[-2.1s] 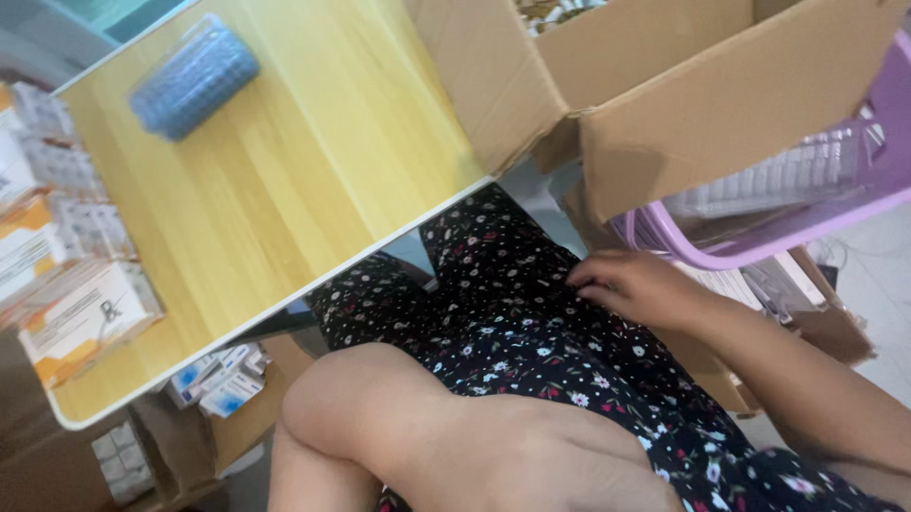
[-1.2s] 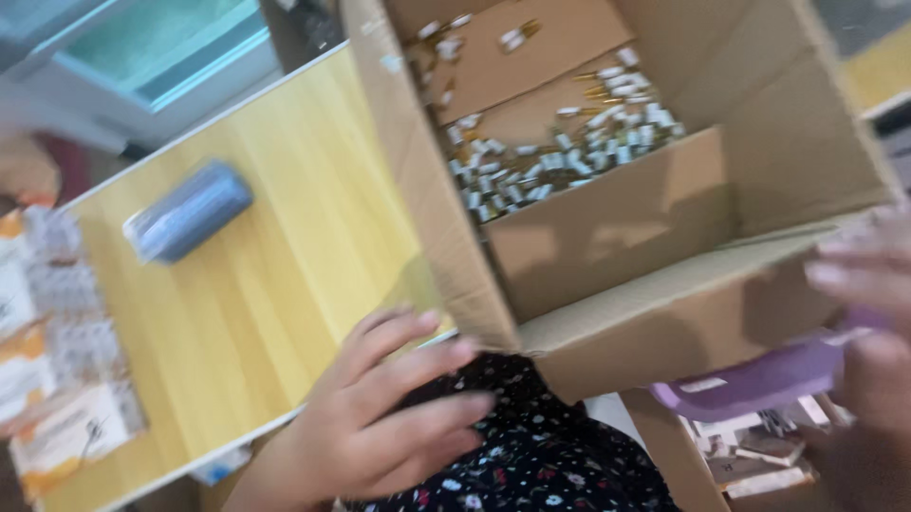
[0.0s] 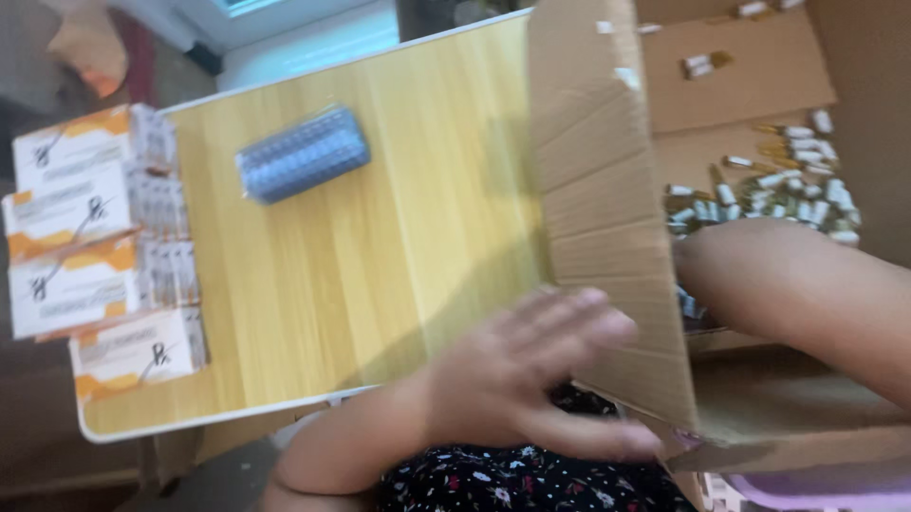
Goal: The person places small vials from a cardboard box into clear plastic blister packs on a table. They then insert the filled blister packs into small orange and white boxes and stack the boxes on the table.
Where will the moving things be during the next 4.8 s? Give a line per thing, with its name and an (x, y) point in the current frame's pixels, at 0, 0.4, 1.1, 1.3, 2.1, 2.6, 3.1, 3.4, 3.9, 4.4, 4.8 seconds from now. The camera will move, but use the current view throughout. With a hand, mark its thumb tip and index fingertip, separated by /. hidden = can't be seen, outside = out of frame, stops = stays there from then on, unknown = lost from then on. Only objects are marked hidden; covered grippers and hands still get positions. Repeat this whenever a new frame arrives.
clear plastic blister tray: (302, 151) (302, 151) (301, 158) (304, 163) (322, 161) (323, 164) (323, 166) (328, 161) (227, 124) (495, 96) (602, 64)
bluish stack of blister trays: (303, 155) (303, 155) (305, 164) (309, 166) (331, 163) (333, 166) (334, 169) (336, 165) (313, 175) stops
left hand: (613, 414)/(636, 369) (284, 191)/(236, 146) (251, 170)/(226, 173) (264, 157)/(241, 127) (319, 178)/(307, 159) (308, 185)/(291, 150) (301, 186)/(291, 183) (298, 174)/(292, 170) (230, 165)/(199, 158) (460, 191)/(373, 119) (545, 68)/outside
right hand: (680, 286)/(670, 262) (658, 256)/(653, 232) (643, 247)/(638, 218) (644, 248)/(634, 210) (726, 101)/(741, 96) (553, 184)/(568, 162) (378, 197)/(328, 160) (383, 202)/(327, 166) (356, 166)/(340, 144) (577, 44)/(566, 28) outside

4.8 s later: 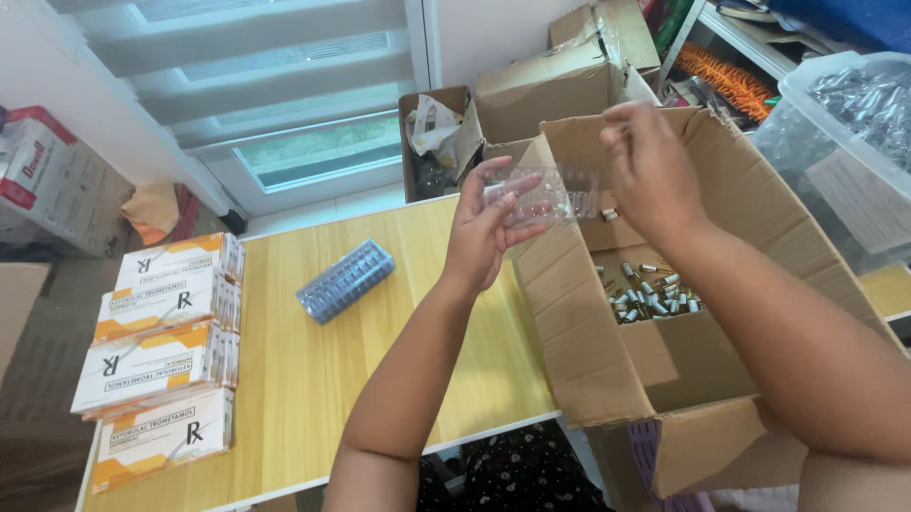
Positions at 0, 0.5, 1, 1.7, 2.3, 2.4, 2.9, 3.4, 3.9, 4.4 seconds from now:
clear plastic blister tray: (541, 196) (538, 239) (546, 249) (572, 266) (550, 186) (554, 184) (573, 181) (566, 198) (562, 199) (570, 195)
amber vial with white label: hidden hidden hidden hidden (532, 193) (527, 198) (522, 206) (527, 210) (511, 217) (514, 220)
left hand: (510, 196)/(507, 159) (503, 194)/(544, 194) (485, 187)/(554, 198) (501, 191)/(560, 201) (485, 198)/(504, 176) (481, 199)/(499, 176) (485, 204)/(524, 176) (494, 199)/(540, 184) (510, 203)/(520, 186) (511, 199)/(524, 180)
right hand: (607, 132)/(615, 122) (544, 227)/(528, 209) (547, 231)/(523, 223) (549, 229)/(539, 213) (540, 215)/(528, 159) (533, 223)/(517, 173) (520, 229)/(514, 178) (524, 222)/(546, 162) (610, 142)/(642, 127) (605, 258)/(606, 257)

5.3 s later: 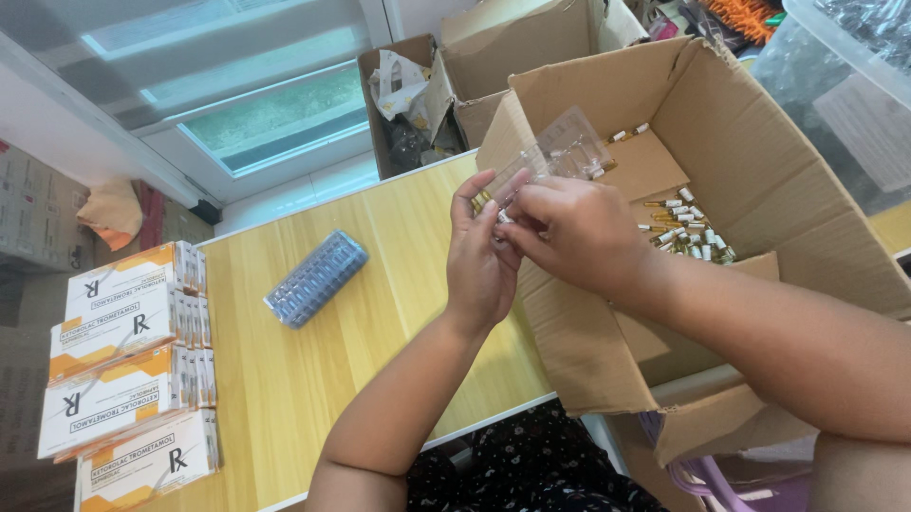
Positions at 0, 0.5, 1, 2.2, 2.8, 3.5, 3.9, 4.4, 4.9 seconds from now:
clear plastic blister tray: (538, 168) (540, 177) (553, 184) (544, 182) (553, 190) (554, 195) (549, 193) (536, 201) (522, 194)
amber vial with white label: (483, 206) (478, 209) (485, 212) (491, 219) (486, 211) (486, 218) (486, 214) (485, 218) (459, 216)
amber vial with white label: (497, 208) (488, 205) (495, 206) (501, 214) (496, 208) (499, 215) (499, 209) (498, 214) (471, 213)
amber vial with white label: hidden hidden hidden (512, 208) (507, 205) (511, 212) (511, 205) (510, 211) (482, 209)
amber vial with white label: hidden hidden hidden hidden hidden hidden hidden (523, 206) (496, 205)
left hand: (489, 202)/(490, 172) (488, 200)/(489, 177) (501, 205)/(500, 181) (497, 210)/(501, 176) (515, 207)/(503, 181) (527, 220)/(505, 178) (517, 218)/(504, 182) (533, 227)/(505, 183) (504, 218)/(477, 182)
right hand: (504, 228)/(529, 217) (627, 115)/(647, 110) (621, 241)/(612, 242) (518, 221)/(508, 181) (613, 104)/(646, 101) (636, 236)/(631, 224) (601, 151)/(606, 127) (525, 208)/(525, 178) (620, 15)/(633, 24)

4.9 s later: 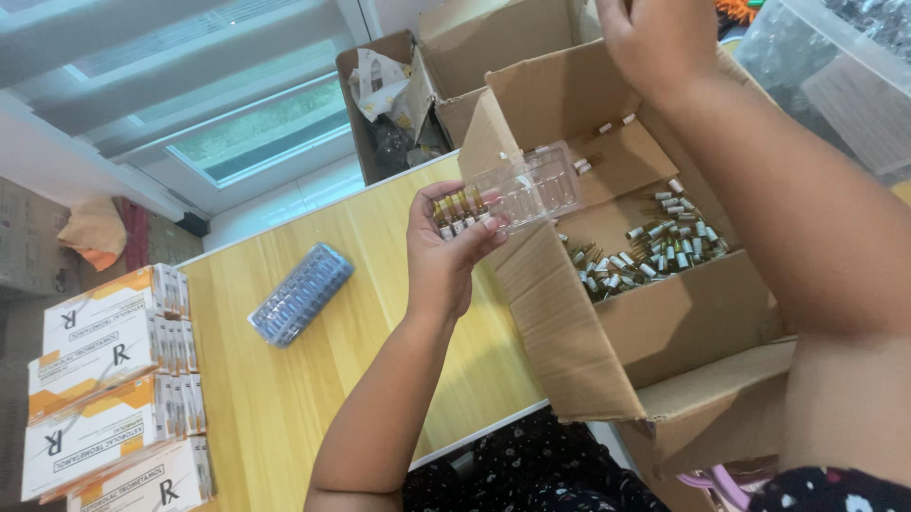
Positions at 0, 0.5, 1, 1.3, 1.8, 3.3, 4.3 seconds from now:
clear plastic blister tray: (505, 195) (510, 190) (522, 195) (520, 203) (521, 223) (534, 225) (520, 203)
amber vial with white label: (443, 222) (444, 219) (456, 216) (455, 214) (467, 219) (461, 228) (456, 219)
amber vial with white label: (454, 218) (455, 215) (468, 211) (469, 210) (478, 217) (476, 227) (469, 216)
amber vial with white label: (465, 213) (468, 210) (481, 208) (482, 207) (490, 215) (490, 226) (482, 213)
amber vial with white label: (480, 208) (481, 205) (495, 203) (494, 204) (501, 219) (505, 225) (497, 212)
left hand: (488, 221)/(458, 186) (491, 221)/(463, 185) (502, 219)/(478, 185) (498, 215)/(473, 184) (502, 220)/(491, 194) (518, 242)/(483, 194) (489, 227)/(470, 186)
right hand: (596, 4)/(610, 13) (583, 187)/(581, 172) (598, 231)/(595, 225) (622, 116)/(607, 99) (531, 246)/(524, 232) (543, 157)/(533, 115) (599, 142)/(565, 126)

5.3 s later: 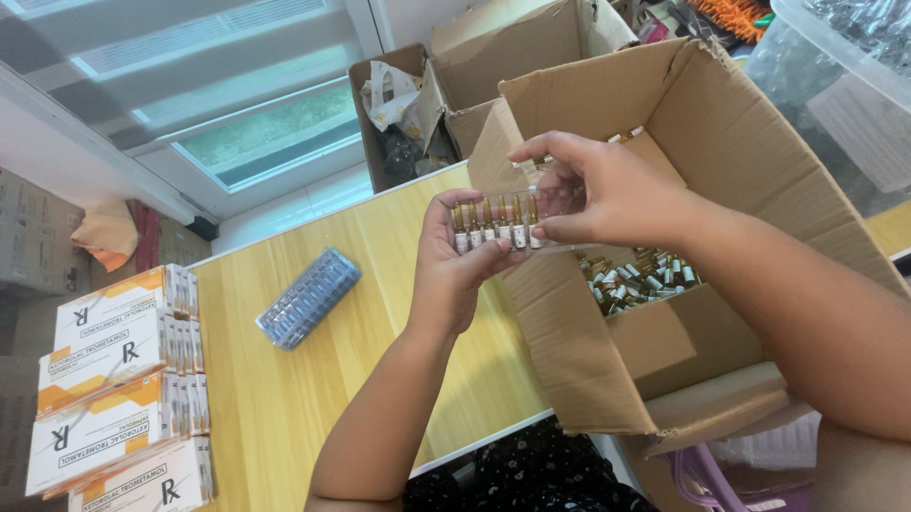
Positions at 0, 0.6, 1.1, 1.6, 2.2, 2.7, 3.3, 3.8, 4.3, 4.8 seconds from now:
clear plastic blister tray: (524, 218) (507, 201) (497, 197) (500, 200) (495, 195) (491, 191) (480, 189) (484, 186) (484, 186) (474, 191)
amber vial with white label: (460, 232) (436, 221) (431, 219) (443, 223) (442, 225) (433, 225) (419, 220) (423, 216) (424, 215) (414, 220)
amber vial with white label: (474, 229) (449, 218) (443, 215) (455, 219) (453, 220) (444, 219) (431, 214) (435, 210) (436, 210) (425, 215)
amber vial with white label: (488, 226) (462, 214) (457, 210) (468, 214) (466, 216) (458, 213) (442, 209) (448, 205) (447, 205) (438, 211)
amber vial with white label: (503, 225) (477, 212) (473, 209) (483, 211) (481, 211) (474, 211) (457, 206) (462, 202) (460, 204) (452, 206)
amber vial with white label: (518, 223) (491, 209) (488, 204) (497, 206) (495, 205) (488, 204) (471, 199) (475, 196) (472, 198) (466, 201)
amber vial with white label: (534, 222) (505, 205) (503, 200) (510, 200) (507, 198) (502, 196) (484, 192) (488, 189) (486, 192) (479, 198)
amber vial with white label: hidden hidden hidden (577, 171) (521, 194) (516, 188) (498, 184) (501, 182) (499, 184) (493, 193)
left hand: (504, 241)/(478, 197) (469, 228)/(450, 189) (461, 225)/(448, 190) (470, 229)/(455, 191) (471, 227)/(451, 191) (462, 230)/(440, 193) (446, 228)/(426, 188) (448, 222)/(431, 184) (444, 221)/(430, 184) (467, 220)/(415, 187)
right hand: (538, 233)/(513, 160) (568, 182)/(570, 172) (576, 264)/(573, 249) (577, 180)/(570, 133) (527, 210)/(535, 192) (520, 196)/(539, 108) (551, 181)/(557, 186) (579, 246)/(582, 235) (567, 255)/(552, 237) (540, 259)/(548, 253)

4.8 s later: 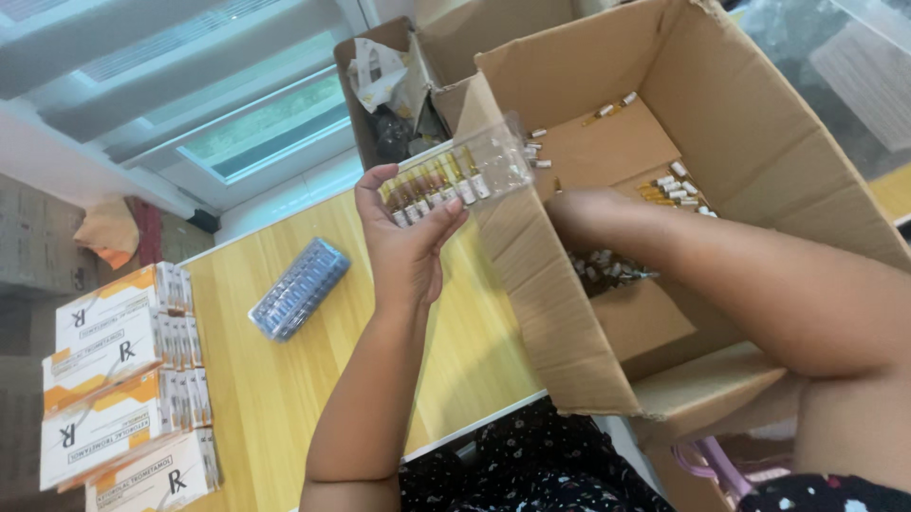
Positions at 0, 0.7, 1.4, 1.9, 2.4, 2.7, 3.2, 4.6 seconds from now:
clear plastic blister tray: (455, 174) (463, 178) (459, 170) (464, 172) (467, 173) (469, 171) (456, 168) (422, 171)
amber vial with white label: (396, 206) (407, 208) (402, 205) (409, 203) (415, 209) (415, 208) (399, 207) (370, 216)
amber vial with white label: (407, 201) (419, 203) (413, 199) (420, 197) (426, 203) (426, 201) (410, 199) (382, 207)
amber vial with white label: (420, 196) (431, 198) (425, 193) (431, 191) (439, 196) (438, 195) (422, 193) (396, 201)
amber vial with white label: (434, 191) (445, 191) (438, 187) (445, 187) (451, 190) (452, 189) (434, 187) (409, 193)
amber vial with white label: (448, 185) (458, 184) (451, 183) (459, 180) (464, 182) (464, 181) (447, 180) (423, 183)
amber vial with white label: (461, 181) (473, 179) (463, 176) (471, 173) (476, 175) (477, 175) (460, 172) (436, 172)
amber vial with white label: (475, 175) (486, 172) (476, 169) (484, 167) (488, 167) (489, 167) (472, 163) (448, 162)
amber vial with white label: hidden (501, 163) (489, 162) (496, 161) (499, 161) (501, 160) (484, 156) (459, 151)
amber vial with white label: hidden hidden hidden hidden (512, 154) (513, 151) (497, 148) (470, 142)
left hand: (450, 204)/(396, 173) (461, 201)/(413, 172) (439, 201)/(410, 173) (443, 199)/(412, 171) (450, 202)/(419, 178) (448, 201)/(420, 177) (430, 203)/(401, 177) (392, 206)/(369, 177)
right hand: (531, 241)/(541, 234) (501, 177)/(501, 144) (549, 88)/(557, 69) (582, 153)/(582, 151) (506, 160)/(517, 135) (514, 160)/(525, 86) (544, 89)/(554, 83) (478, 140)/(493, 117)

